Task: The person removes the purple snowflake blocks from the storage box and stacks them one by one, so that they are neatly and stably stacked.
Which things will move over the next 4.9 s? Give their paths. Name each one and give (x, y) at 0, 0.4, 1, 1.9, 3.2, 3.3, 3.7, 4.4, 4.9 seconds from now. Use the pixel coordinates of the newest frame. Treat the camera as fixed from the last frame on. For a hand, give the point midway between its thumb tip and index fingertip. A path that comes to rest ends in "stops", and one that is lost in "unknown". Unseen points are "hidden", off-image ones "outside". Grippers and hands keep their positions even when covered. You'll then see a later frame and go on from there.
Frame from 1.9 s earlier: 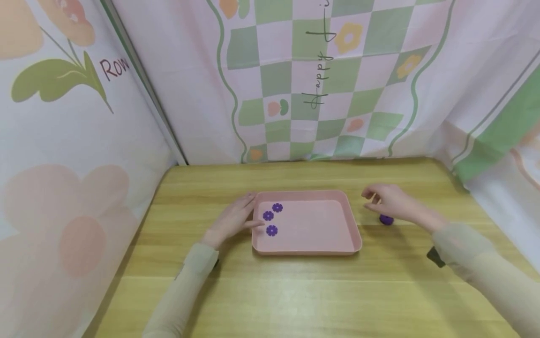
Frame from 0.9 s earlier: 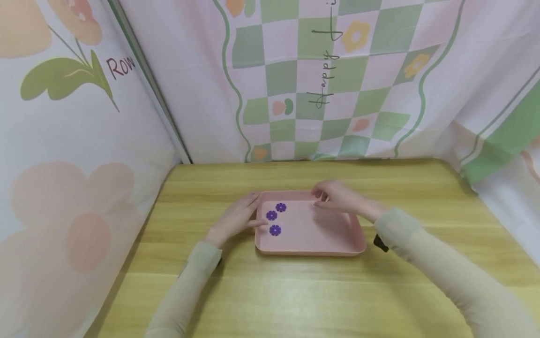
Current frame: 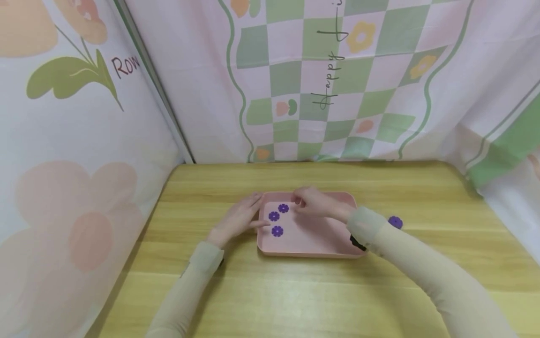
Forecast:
purple snowflake block: (284, 208) (284, 208) (284, 208) (285, 210) (285, 213) (286, 213) (288, 213) (305, 209) (328, 201)
right hand: (304, 206) (299, 207) (296, 210) (296, 211) (298, 214) (298, 214) (301, 214) (318, 212) (339, 205)

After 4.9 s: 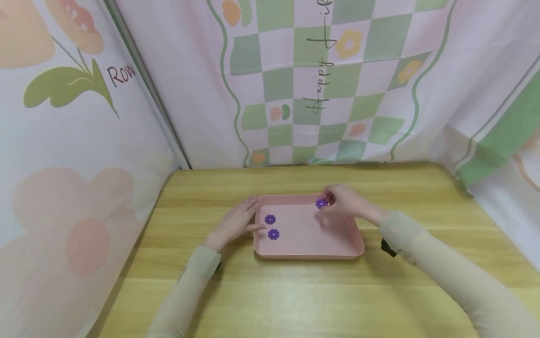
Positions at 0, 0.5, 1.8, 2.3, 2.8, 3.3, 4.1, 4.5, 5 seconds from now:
purple snowflake block: (321, 203) (346, 202) (388, 218) stops
right hand: (333, 206) (359, 205) (401, 221) (401, 222) (401, 221) (392, 214) (349, 208) (326, 214) (304, 221)

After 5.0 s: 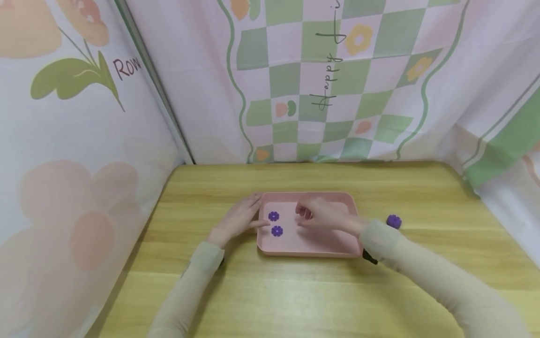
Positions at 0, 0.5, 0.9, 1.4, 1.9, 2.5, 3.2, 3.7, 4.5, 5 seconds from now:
purple snowflake block: (277, 231) (277, 231) (277, 231) (277, 231) (277, 231) (278, 231) (279, 232) (279, 232) (282, 228) (295, 220)
right hand: (309, 219) (298, 227) (294, 226) (288, 230) (288, 232) (290, 232) (292, 232) (292, 232) (296, 229) (306, 223)

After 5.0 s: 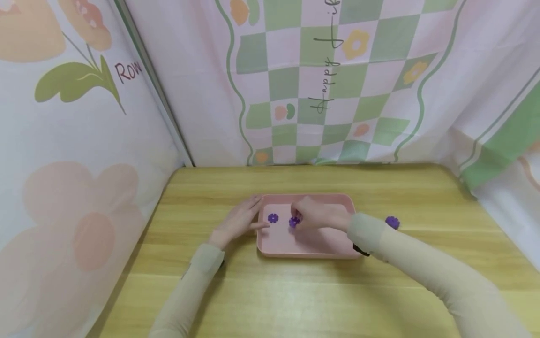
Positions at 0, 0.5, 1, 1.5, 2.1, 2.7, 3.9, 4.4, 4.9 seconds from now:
purple snowflake block: (294, 222) (314, 214) (337, 207) (362, 207) (388, 213) (392, 218) stops
right hand: (305, 224) (326, 218) (349, 211) (375, 211) (399, 217) (405, 221) (404, 222) (402, 215) (383, 207)

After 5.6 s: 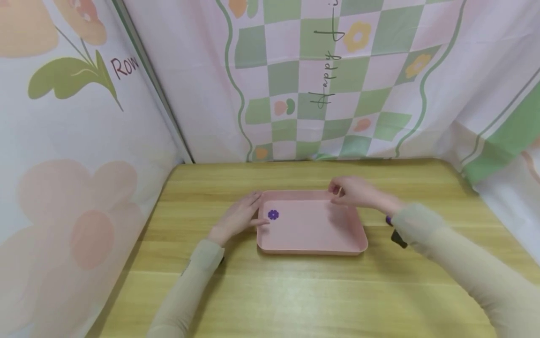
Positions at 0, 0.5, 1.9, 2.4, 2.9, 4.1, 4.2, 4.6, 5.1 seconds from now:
purple snowflake block: (273, 215) (273, 215) (273, 215) (273, 214) (272, 214) (273, 214) (273, 214) (274, 214) (289, 206)
right hand: (343, 197) (320, 200) (283, 209) unknown

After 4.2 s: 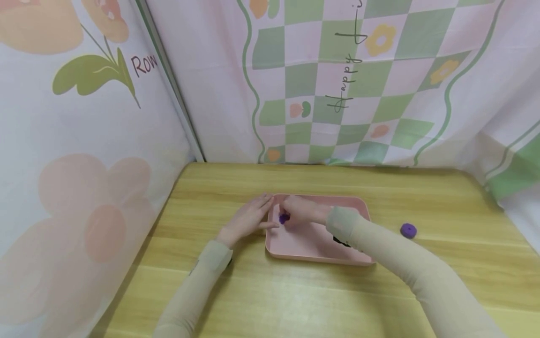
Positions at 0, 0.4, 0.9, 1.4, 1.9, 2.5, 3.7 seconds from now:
purple snowflake block: (284, 218) (285, 218) (300, 211) (327, 207) (356, 206) (396, 214) (410, 226)
right hand: (295, 221) (296, 221) (313, 214) (340, 212) (368, 211) (408, 218) (422, 231)

